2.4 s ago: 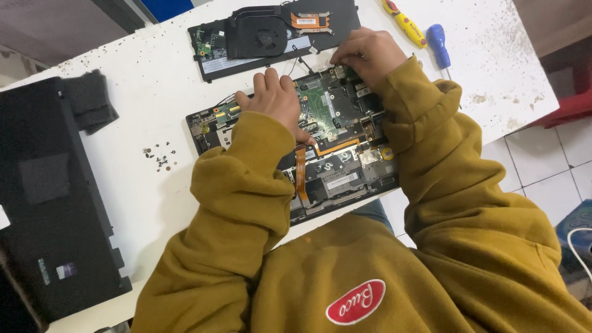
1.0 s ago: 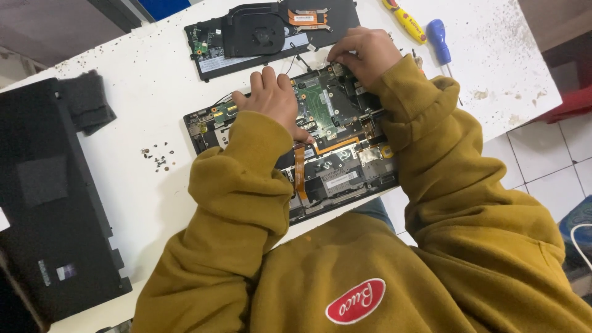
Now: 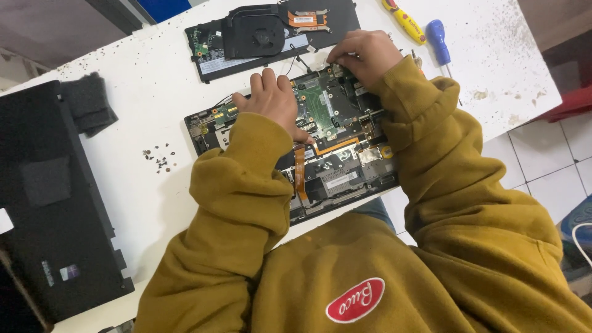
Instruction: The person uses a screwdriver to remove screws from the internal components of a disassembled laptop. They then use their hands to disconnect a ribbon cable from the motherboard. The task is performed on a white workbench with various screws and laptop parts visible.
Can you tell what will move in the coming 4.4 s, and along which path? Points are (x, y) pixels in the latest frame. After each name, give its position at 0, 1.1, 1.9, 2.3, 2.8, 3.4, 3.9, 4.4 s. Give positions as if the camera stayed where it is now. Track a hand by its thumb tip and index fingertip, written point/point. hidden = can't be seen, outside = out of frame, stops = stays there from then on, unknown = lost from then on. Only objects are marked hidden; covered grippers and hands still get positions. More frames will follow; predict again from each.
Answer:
left hand: (314, 140)/(281, 88) (314, 141)/(281, 88) (315, 140)/(282, 89) (315, 140)/(281, 88) (313, 142)/(282, 88) (315, 139)/(282, 92) (318, 116)/(283, 87) (318, 116)/(282, 86)

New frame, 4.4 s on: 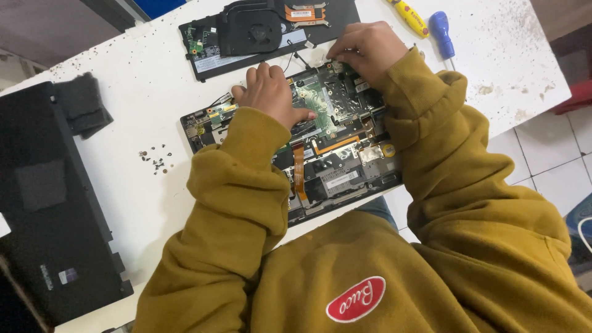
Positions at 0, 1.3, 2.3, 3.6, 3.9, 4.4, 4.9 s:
left hand: (317, 114)/(280, 83) (317, 114)/(281, 81) (316, 112)/(280, 82) (315, 113)/(282, 79) (309, 99)/(287, 77) (288, 120)/(310, 92) (303, 114)/(307, 92)
right hand: (337, 55)/(331, 57) (338, 56)/(329, 59) (362, 55)/(333, 58) (362, 50)/(336, 59) (358, 52)/(335, 60) (382, 33)/(350, 31) (358, 52)/(342, 60)

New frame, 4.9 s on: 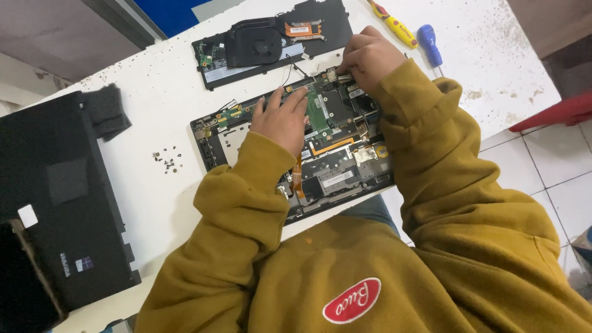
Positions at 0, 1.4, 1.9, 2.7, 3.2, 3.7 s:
yellow toothbrush: (393, 24) (393, 24) (393, 24) (412, 14) (412, 104) (393, 110)
left hand: (301, 119)/(305, 100) (281, 125)/(283, 109) (281, 126)/(284, 111) (284, 128)/(286, 116) (298, 139)/(293, 120) (306, 152)/(298, 122)
right hand: (352, 63)/(337, 71) outside (406, 32)/(413, 26) (415, 2)/(418, 26) (422, 138)/(431, 113) (404, 142)/(402, 115)

